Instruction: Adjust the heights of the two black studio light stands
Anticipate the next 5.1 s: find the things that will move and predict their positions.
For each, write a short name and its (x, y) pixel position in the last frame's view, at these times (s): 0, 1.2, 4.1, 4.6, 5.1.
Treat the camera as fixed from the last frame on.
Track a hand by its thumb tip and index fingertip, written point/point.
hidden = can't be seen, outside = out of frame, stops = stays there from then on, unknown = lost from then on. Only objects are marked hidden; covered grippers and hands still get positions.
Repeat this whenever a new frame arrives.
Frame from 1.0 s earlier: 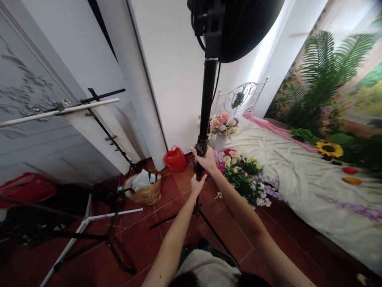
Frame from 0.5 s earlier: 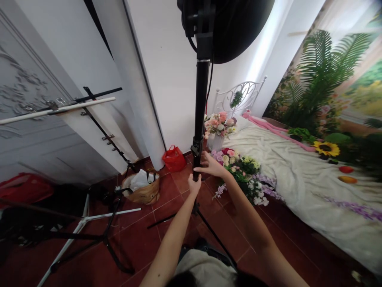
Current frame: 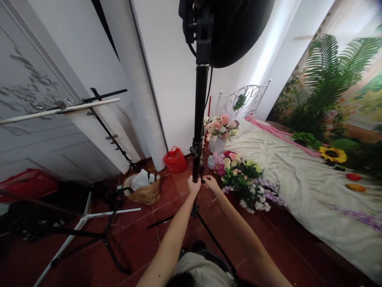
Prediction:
black light stand with round reflector lamp: (197, 147) (196, 148) (220, 166) outside hidden
left hand: (199, 178)/(198, 179) (199, 178)/(198, 180) (204, 187)/(198, 183) unknown
right hand: (202, 177)/(203, 178) (201, 177)/(203, 182) outside unknown

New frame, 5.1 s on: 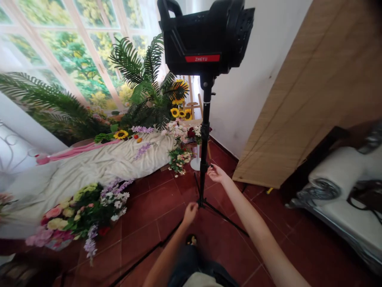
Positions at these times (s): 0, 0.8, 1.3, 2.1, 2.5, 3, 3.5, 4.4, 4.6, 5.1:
black light stand with ZHEYU LED light: (205, 130) (207, 130) (208, 130) (207, 129) (209, 119) (205, 147) (205, 152) stops
left hand: (199, 204)/(198, 206) (208, 152)/(207, 156) (207, 153)/(207, 156) (208, 154)/(207, 157) (209, 159)/(207, 159) (209, 162)/(206, 160) stops
right hand: (210, 165)/(212, 169) (209, 164)/(210, 166) (211, 161)/(209, 166) (197, 142)/(203, 138) (199, 131)/(202, 131) (200, 152)/(202, 152) (201, 158)/(201, 154) (209, 165)/(210, 160) (211, 168)/(212, 164) (213, 165)/(211, 170)

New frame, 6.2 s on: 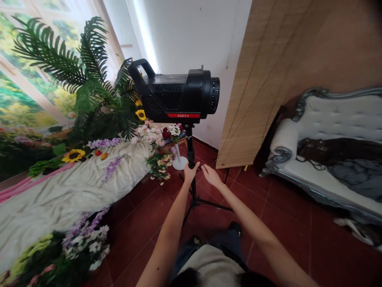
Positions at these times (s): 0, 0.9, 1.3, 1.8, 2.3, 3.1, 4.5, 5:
right hand: (202, 167)/(202, 171) (202, 168)/(206, 165) (205, 167)/(203, 163) (226, 252)/(218, 253) outside unknown

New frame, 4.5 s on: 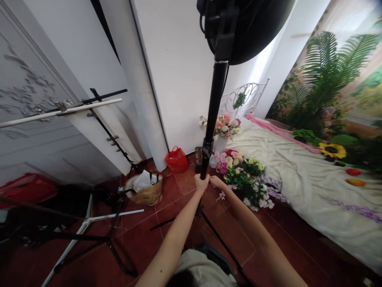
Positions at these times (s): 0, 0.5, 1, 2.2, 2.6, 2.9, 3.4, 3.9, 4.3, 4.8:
black light stand with round reflector lamp: (208, 147) (208, 146) (208, 144) (208, 144) (208, 145) (208, 145) (211, 129) (206, 163) (205, 169) (205, 170)
left hand: (208, 175)/(208, 179) (209, 175)/(207, 180) (209, 175)/(207, 180) (209, 175)/(206, 179) (209, 175)/(207, 179) (209, 175)/(207, 178) (209, 186)/(205, 180) (205, 188)/(204, 183) stops
right hand: (207, 178)/(209, 184) (210, 182)/(209, 180) (209, 182)/(208, 180) (211, 182)/(211, 181) (217, 199)/(211, 193) (203, 165)/(210, 152) unknown

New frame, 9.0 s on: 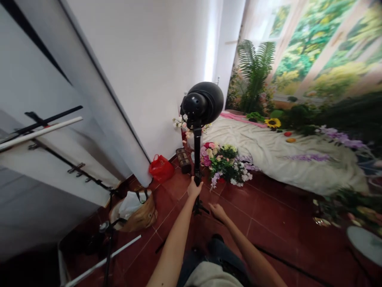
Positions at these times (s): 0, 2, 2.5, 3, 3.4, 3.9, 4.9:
left hand: (202, 183)/(196, 178) outside unknown
right hand: (210, 203)/(211, 215) outside unknown

